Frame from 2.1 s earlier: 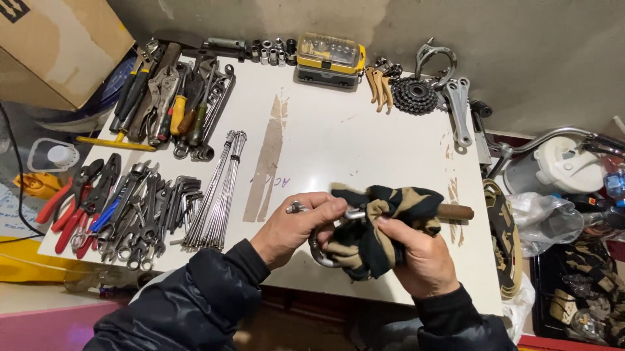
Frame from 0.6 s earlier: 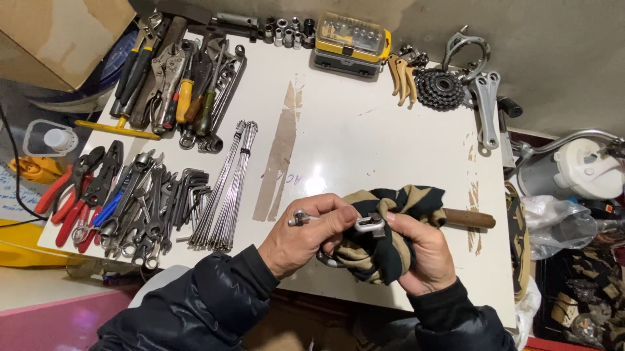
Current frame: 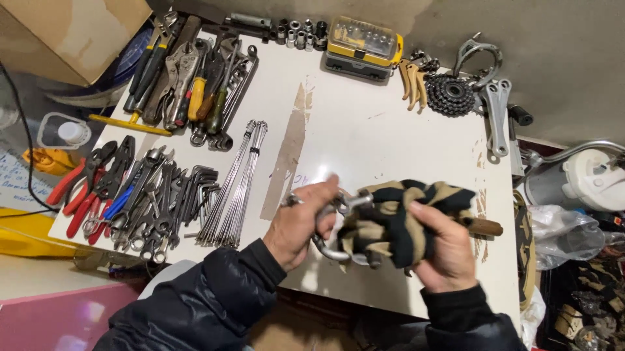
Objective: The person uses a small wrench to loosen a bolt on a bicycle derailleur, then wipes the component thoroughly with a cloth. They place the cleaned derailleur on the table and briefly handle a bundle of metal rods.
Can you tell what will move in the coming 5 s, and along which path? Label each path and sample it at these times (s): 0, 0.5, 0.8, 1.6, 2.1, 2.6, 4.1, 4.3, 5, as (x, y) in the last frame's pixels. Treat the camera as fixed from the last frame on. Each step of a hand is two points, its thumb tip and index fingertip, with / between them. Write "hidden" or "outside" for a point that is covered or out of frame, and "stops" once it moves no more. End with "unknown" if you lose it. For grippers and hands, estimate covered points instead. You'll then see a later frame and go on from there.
silver bicycle brake caliper: (334, 216) (312, 204) (307, 199) (342, 206) (331, 199) (329, 196) (327, 186) (332, 193) (333, 192)
black and tan camouflage cloth: (402, 220) (363, 236) (367, 234) (381, 222) (375, 228) (388, 202) (363, 227) (406, 204) (412, 196)
left hand: (332, 180)/(343, 208) (308, 166)/(325, 188) (298, 163)/(316, 181) (352, 204)/(350, 200) (341, 204)/(342, 190) (312, 171)/(323, 179) (318, 171)/(328, 178) (318, 176)/(322, 186) (309, 176)/(314, 185)
right hand: (416, 209)/(411, 201) (371, 237)/(363, 219) (375, 240)/(369, 224) (359, 233)/(371, 203) (380, 244)/(376, 203) (368, 221)/(369, 206) (366, 225)/(352, 218) (396, 219)/(388, 201) (417, 197)/(417, 192)

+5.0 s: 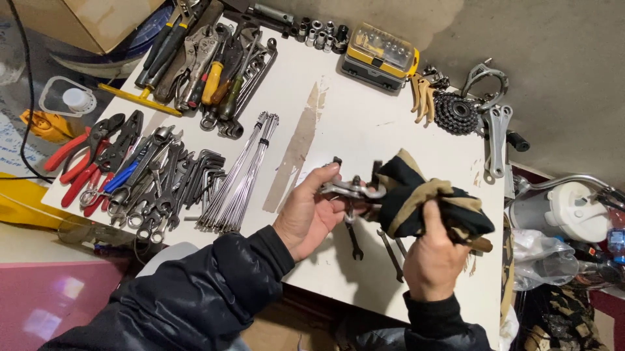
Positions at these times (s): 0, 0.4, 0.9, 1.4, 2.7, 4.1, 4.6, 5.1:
silver bicycle brake caliper: (352, 190) (360, 187) (362, 198) (349, 194) (347, 198) (351, 203) (358, 198) (369, 193)
black and tan camouflage cloth: (425, 203) (377, 225) (381, 233) (431, 208) (398, 209) (394, 221) (394, 229) (386, 250)
left hand: (330, 171)/(333, 181) (339, 190)/(343, 179) (349, 196)/(328, 169) (339, 176)/(354, 180) (352, 193)/(355, 200) (354, 202)/(357, 208) (361, 205)/(365, 203) (366, 213)/(369, 199)
right hand: (430, 205)/(430, 200) (358, 225)/(364, 211) (376, 234)/(375, 214) (451, 200)/(434, 192) (413, 229)/(379, 192) (381, 257)/(377, 240) (397, 225)/(389, 211) (402, 220)/(399, 217)

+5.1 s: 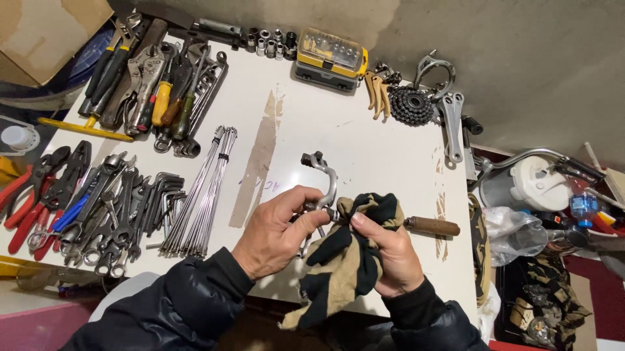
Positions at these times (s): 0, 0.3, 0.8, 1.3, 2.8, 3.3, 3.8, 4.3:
silver bicycle brake caliper: (322, 198) (303, 233) (299, 197) (314, 201) (315, 210) (312, 208) (307, 207) (306, 209)
black and tan camouflage cloth: (347, 252) (365, 240) (367, 210) (346, 234) (384, 200) (384, 203) (352, 205) (347, 197)
left hand: (321, 218)/(323, 204) (312, 212)/(318, 222) (304, 188)/(306, 190) (320, 213)/(320, 206) (310, 201)/(317, 195) (310, 201)/(316, 203) (314, 210)/(316, 210) (310, 215)/(316, 209)
right hand: (360, 220)/(356, 217) (354, 256)/(329, 241) (388, 191)/(372, 183) (352, 205)/(347, 202) (395, 188)/(385, 182) (370, 203)/(387, 183) (334, 216)/(340, 230) (339, 220)/(335, 210)

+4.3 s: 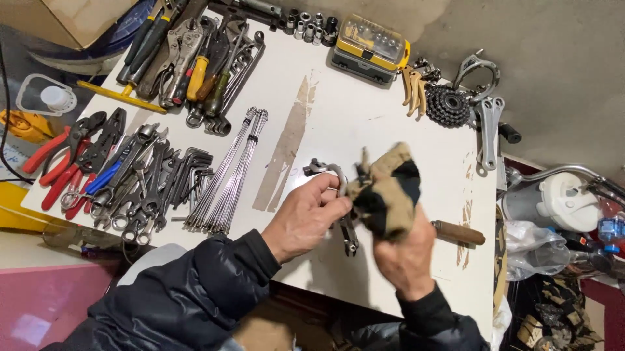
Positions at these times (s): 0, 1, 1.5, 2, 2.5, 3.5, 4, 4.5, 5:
silver bicycle brake caliper: (341, 200) (339, 199) (340, 199) (325, 185) (304, 163) (324, 215) (326, 216) (328, 209) (335, 197)
black and tan camouflage cloth: (386, 193) (401, 204) (406, 202) (404, 197) (303, 228) (357, 202) (346, 198) (357, 215) (369, 216)
left hand: (345, 206)/(351, 200) (351, 206)/(350, 191) (351, 210)/(351, 195) (327, 173)/(328, 167) (301, 147)/(303, 142) (341, 190)/(351, 202) (333, 184)/(341, 207) (339, 178)/(347, 199) (347, 186)/(353, 197)
right hand: (374, 215)/(371, 205) (390, 202)/(396, 211) (388, 204)/(388, 188) (406, 190)/(404, 183) (321, 235)/(307, 220) (364, 211)/(354, 198) (362, 223)/(352, 205) (366, 212)/(369, 200) (385, 186)/(383, 195)

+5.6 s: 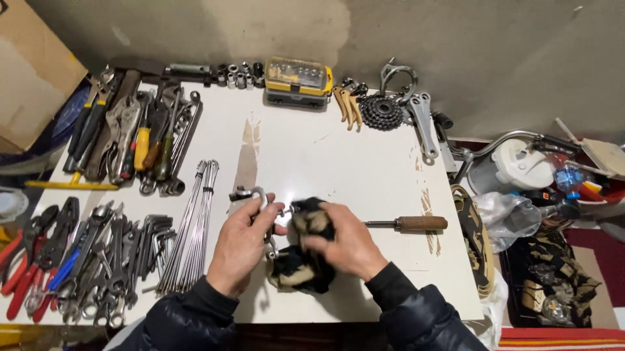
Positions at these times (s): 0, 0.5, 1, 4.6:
silver bicycle brake caliper: (264, 214) (283, 224) (299, 201) hidden
left hand: (275, 210)/(278, 199) (281, 211)/(288, 216) (290, 216)/(304, 207) outside
right hand: (311, 240)/(318, 207) (289, 251)/(314, 199) (316, 212)/(308, 202) (364, 280)/(362, 261)

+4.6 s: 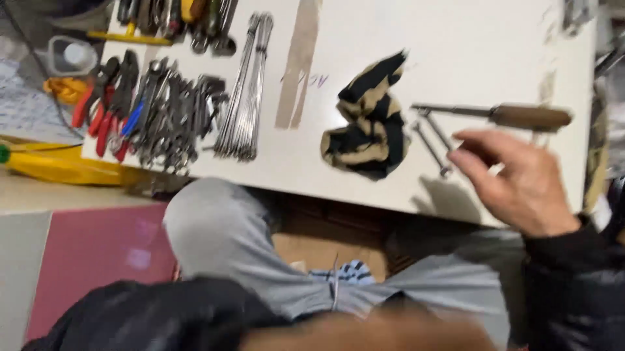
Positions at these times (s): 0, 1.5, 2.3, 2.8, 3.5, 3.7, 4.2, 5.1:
left hand: (439, 328)/(436, 339) (253, 109)/(252, 91) (277, 110)/(277, 104) (265, 108)/(274, 115) (253, 96)/(261, 100) (254, 93)/(261, 97) (240, 91)/(246, 94) (275, 113)/(279, 119)
right hand: (449, 158)/(451, 137) (489, 128)/(488, 115) (388, 119)/(387, 102) (406, 107)/(419, 69) (493, 109)/(515, 78) (533, 148)/(578, 129) (549, 270)/(545, 245) (494, 259)/(501, 247)

